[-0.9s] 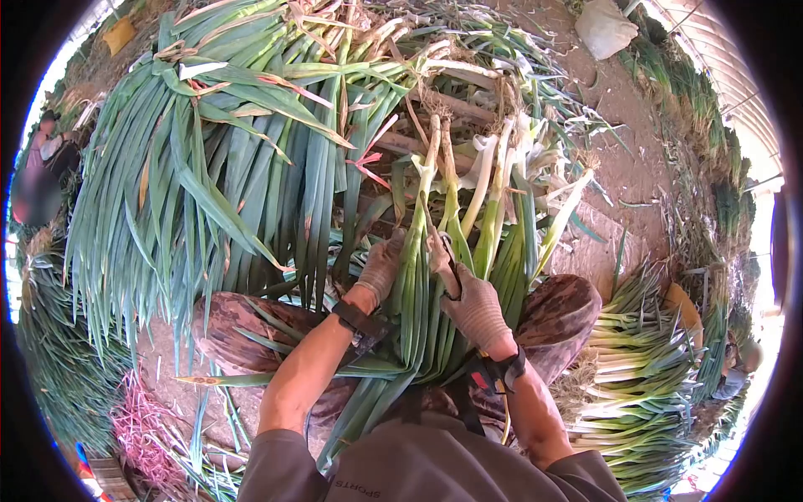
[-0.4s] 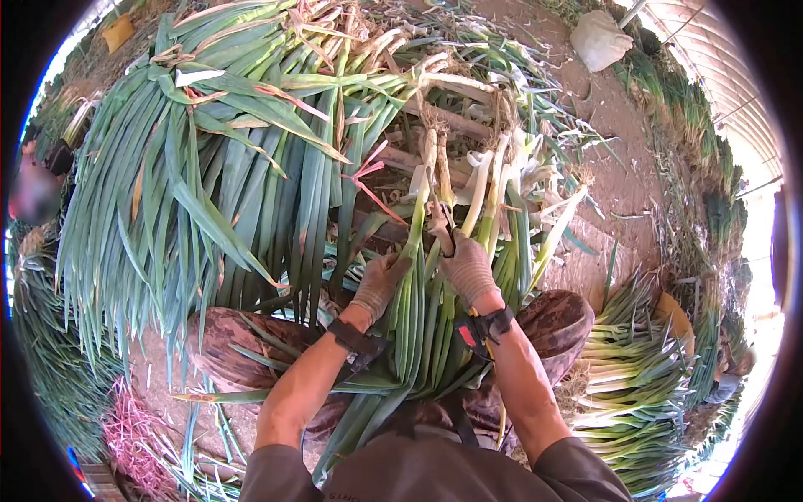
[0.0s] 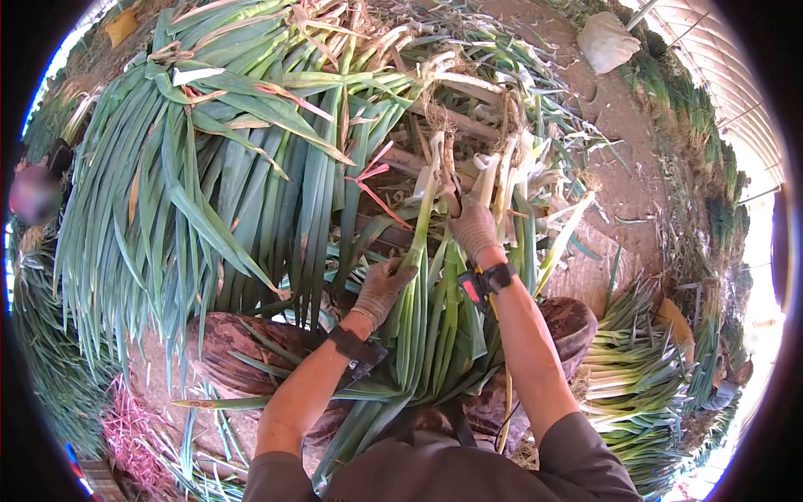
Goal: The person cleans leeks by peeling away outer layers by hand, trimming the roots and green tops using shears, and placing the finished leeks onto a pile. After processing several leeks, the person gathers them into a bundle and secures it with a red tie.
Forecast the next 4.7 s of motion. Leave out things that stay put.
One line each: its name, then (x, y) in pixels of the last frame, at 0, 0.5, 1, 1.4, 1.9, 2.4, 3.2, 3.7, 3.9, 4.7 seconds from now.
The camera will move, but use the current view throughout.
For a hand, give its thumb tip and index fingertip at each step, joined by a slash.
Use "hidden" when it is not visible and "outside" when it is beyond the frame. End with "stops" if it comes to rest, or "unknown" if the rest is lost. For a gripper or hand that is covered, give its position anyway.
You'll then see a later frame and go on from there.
metal shears: (452, 197) (469, 253) (468, 322) (471, 329) (467, 278) (465, 223) (473, 265) (483, 287) (477, 281) (473, 274)
red plastic tie: (363, 179) (363, 179) (363, 179) (363, 179) (363, 179) (363, 179) (363, 179) (376, 174) (343, 166) (75, 373)
left hand: (414, 269)/(415, 268) (418, 271)/(408, 262) (431, 283)/(426, 272) (445, 299)/(437, 287) (450, 295)/(433, 278) (451, 297)/(433, 278) (445, 285)/(434, 273) (377, 187)/(373, 189) (360, 193)/(341, 204) unknown
right hand: (449, 220)/(460, 209) (468, 287)/(478, 257) (474, 358)/(486, 322) (479, 368)/(493, 334) (474, 310)/(485, 285) (468, 251)/(479, 238) (483, 296)/(487, 265) (486, 325)/(491, 291) (481, 319)/(485, 282) (460, 314)/(461, 287)

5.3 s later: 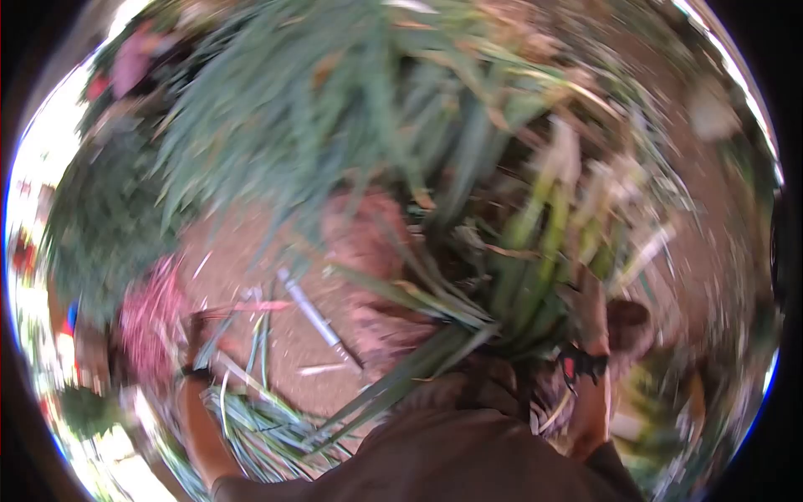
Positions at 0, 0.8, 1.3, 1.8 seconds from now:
metal shears: (567, 279) (554, 320) (541, 355) (541, 355)
leek with white stalk and green leaves: hidden (523, 215) (522, 192) (526, 194)
leek with yellow-green neck: (540, 230) (540, 230) (540, 230) (555, 220)
left hand: (236, 318)/(235, 311) (542, 215)/(532, 197) (544, 193)/(538, 183) (553, 189)/(546, 172)
right hand: (559, 290)/(567, 268) (551, 350)/(572, 326) (582, 258)/(589, 256) (553, 209)/(562, 214)

